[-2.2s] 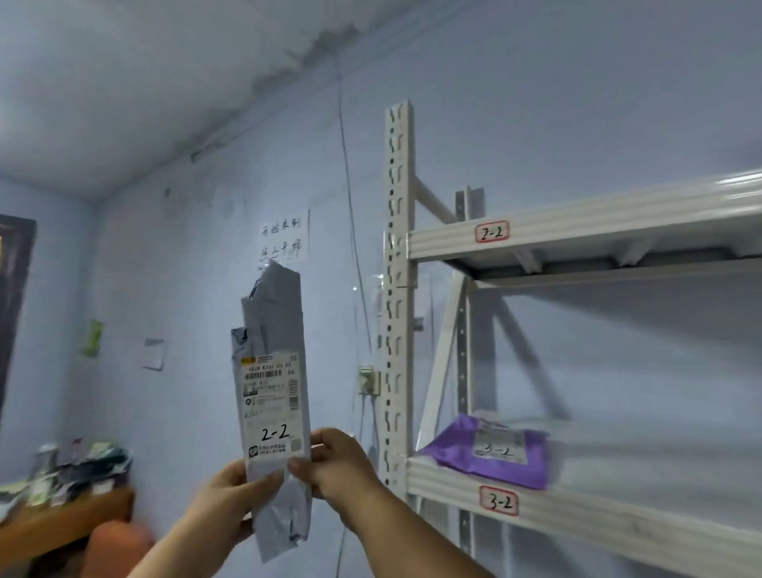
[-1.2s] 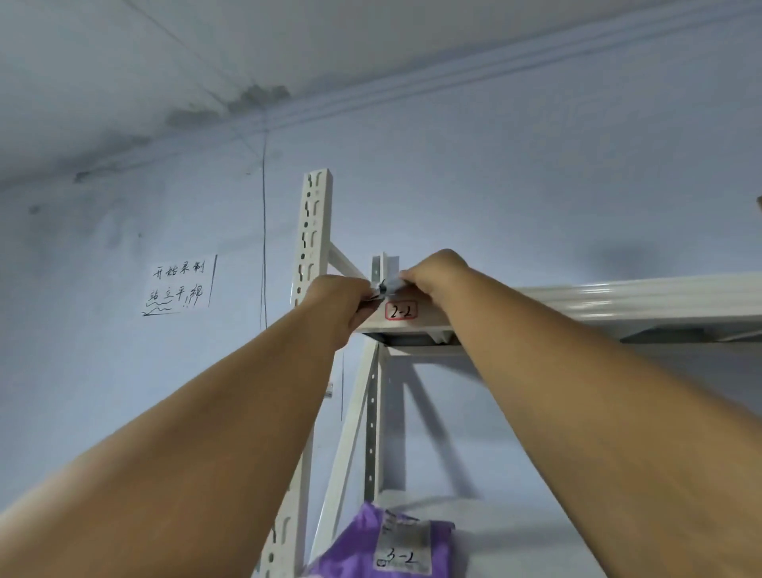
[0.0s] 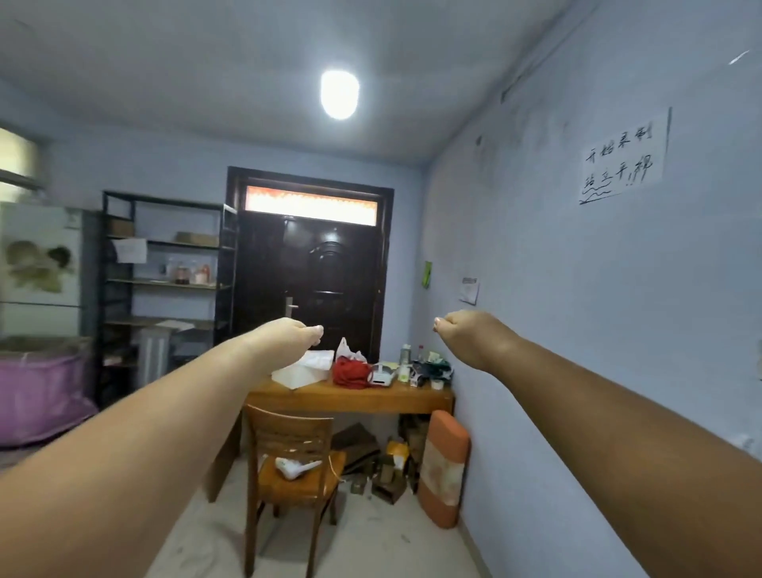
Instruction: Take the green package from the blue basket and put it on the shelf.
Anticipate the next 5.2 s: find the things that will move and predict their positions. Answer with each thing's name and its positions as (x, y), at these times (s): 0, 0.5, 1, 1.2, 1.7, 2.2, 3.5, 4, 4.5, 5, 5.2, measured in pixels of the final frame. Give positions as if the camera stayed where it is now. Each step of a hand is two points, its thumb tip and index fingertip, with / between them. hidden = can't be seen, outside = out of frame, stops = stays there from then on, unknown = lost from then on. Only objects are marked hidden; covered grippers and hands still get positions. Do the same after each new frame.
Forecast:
green package marked 3-3: hidden outside outside outside outside outside (445, 329) (758, 442) hidden hidden hidden
left hand: (321, 326)/(318, 340) outside outside outside outside outside (421, 319)/(422, 326) (698, 400)/(702, 421) unknown
right hand: (444, 318)/(442, 335) outside outside outside outside outside (491, 339)/(475, 336) outside unknown

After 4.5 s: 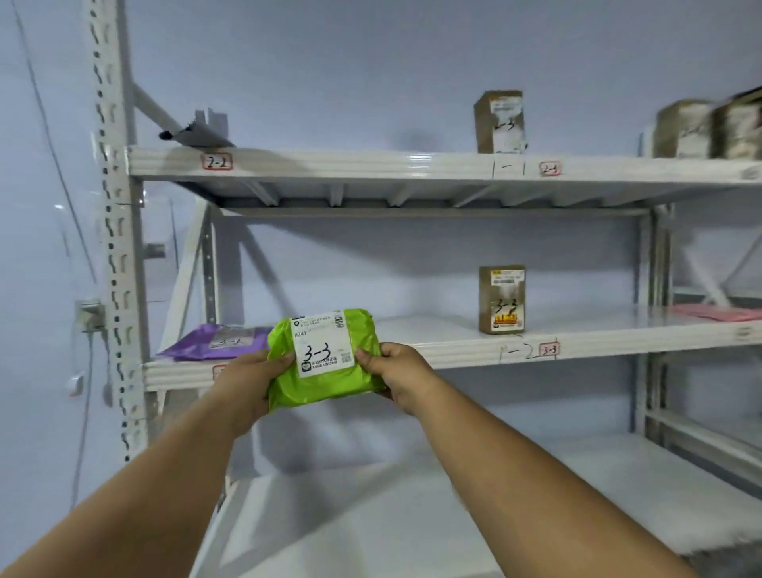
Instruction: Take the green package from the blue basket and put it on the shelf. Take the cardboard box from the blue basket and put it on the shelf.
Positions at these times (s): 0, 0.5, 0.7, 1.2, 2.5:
green package marked 3-3: (324, 356) (447, 329) (452, 319) (448, 330) hidden
left hand: (292, 361)/(304, 358) (437, 345)/(436, 336) (450, 330)/(440, 333) (432, 327)/(421, 321) outside
right hand: (354, 353)/(359, 358) (481, 347)/(476, 327) (484, 323)/(489, 309) (479, 321)/(471, 326) outside

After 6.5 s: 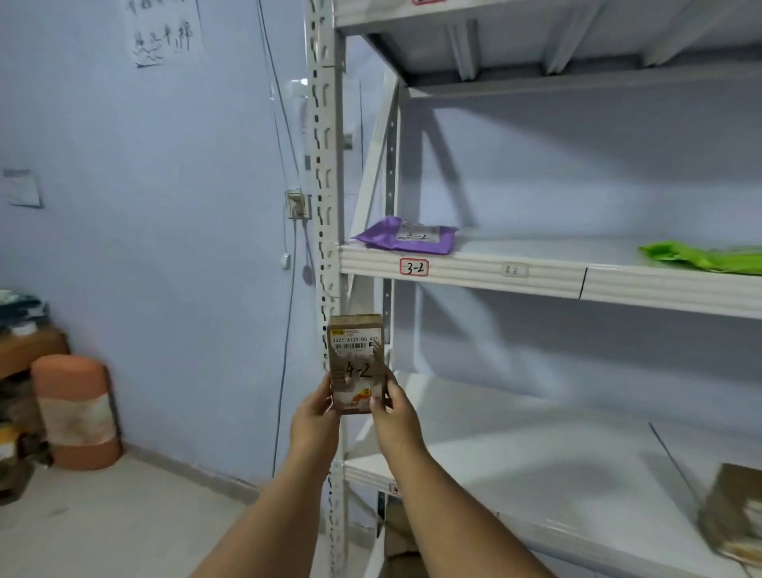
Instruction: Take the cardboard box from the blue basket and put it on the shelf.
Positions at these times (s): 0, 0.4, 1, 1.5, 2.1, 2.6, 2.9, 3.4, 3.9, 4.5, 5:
cardboard box marked 4-2: (357, 364) (407, 397) (390, 411) (390, 411) hidden hidden hidden hidden hidden hidden hidden

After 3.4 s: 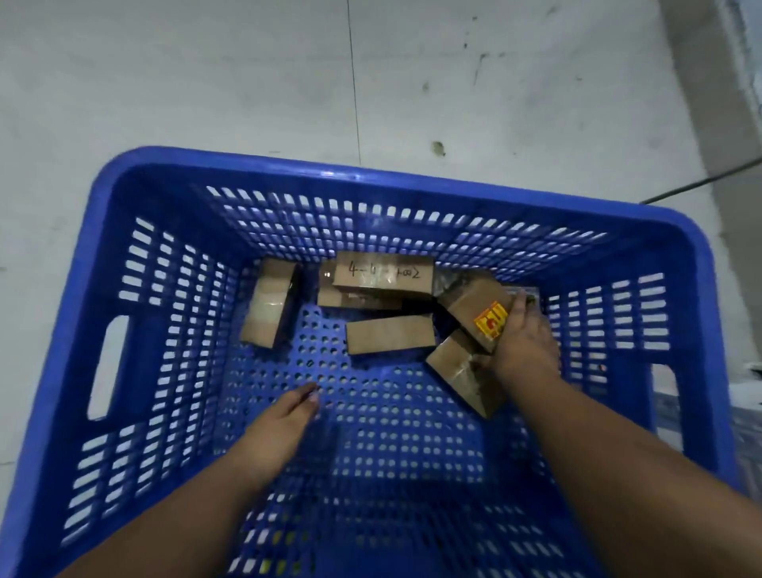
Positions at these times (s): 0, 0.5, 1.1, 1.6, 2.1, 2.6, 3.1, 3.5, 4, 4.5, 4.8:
cardboard box marked 2-3 with yellow sticker: (483, 310) (469, 371) hidden hidden hidden hidden hidden hidden hidden hidden hidden
right hand: (475, 357)/(529, 290) (511, 353)/(481, 366) unknown

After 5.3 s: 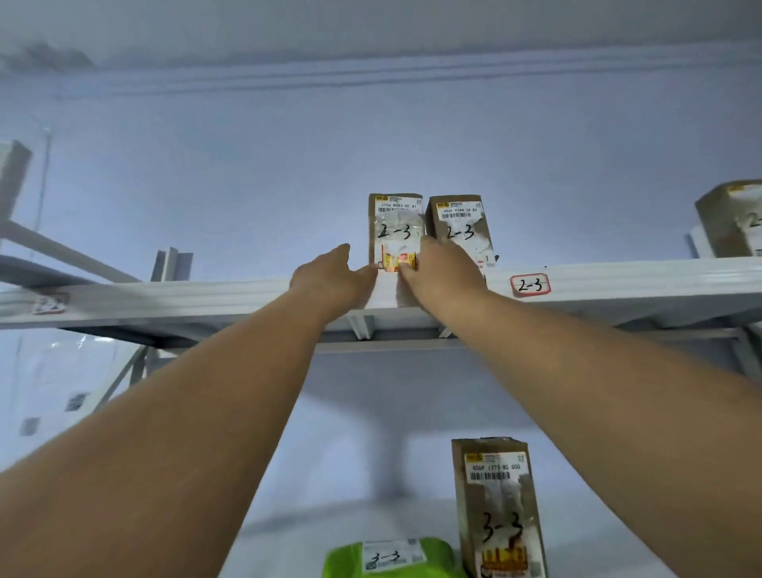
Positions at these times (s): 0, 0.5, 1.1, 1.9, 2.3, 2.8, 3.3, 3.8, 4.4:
left hand: (375, 259)/(348, 246) outside unknown
right hand: (405, 259)/(421, 259) (38, 467)/(73, 416) unknown

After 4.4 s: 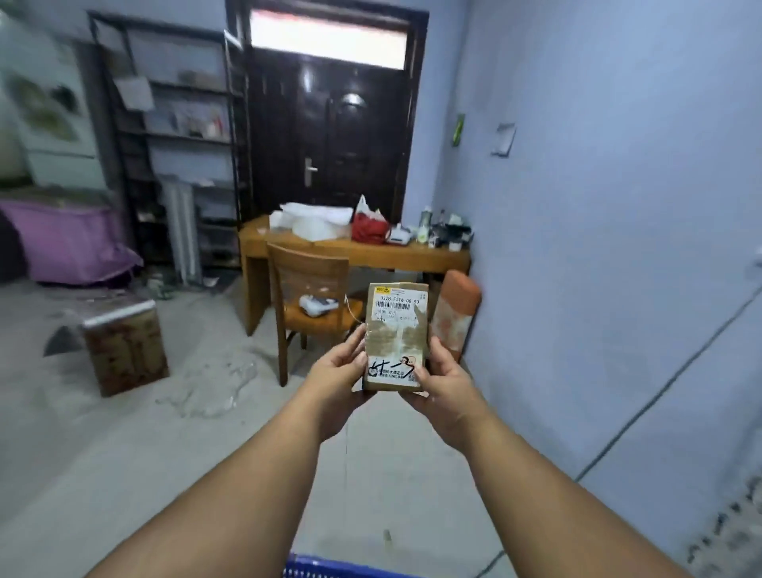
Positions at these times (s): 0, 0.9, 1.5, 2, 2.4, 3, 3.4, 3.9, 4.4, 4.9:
taped cardboard box marked 4-3: (395, 337) (605, 125) hidden hidden hidden hidden hidden hidden hidden hidden
left hand: (368, 359)/(373, 330) (539, 169)/(548, 115) unknown
right hand: (412, 371)/(414, 330) (605, 203)/(638, 124) unknown

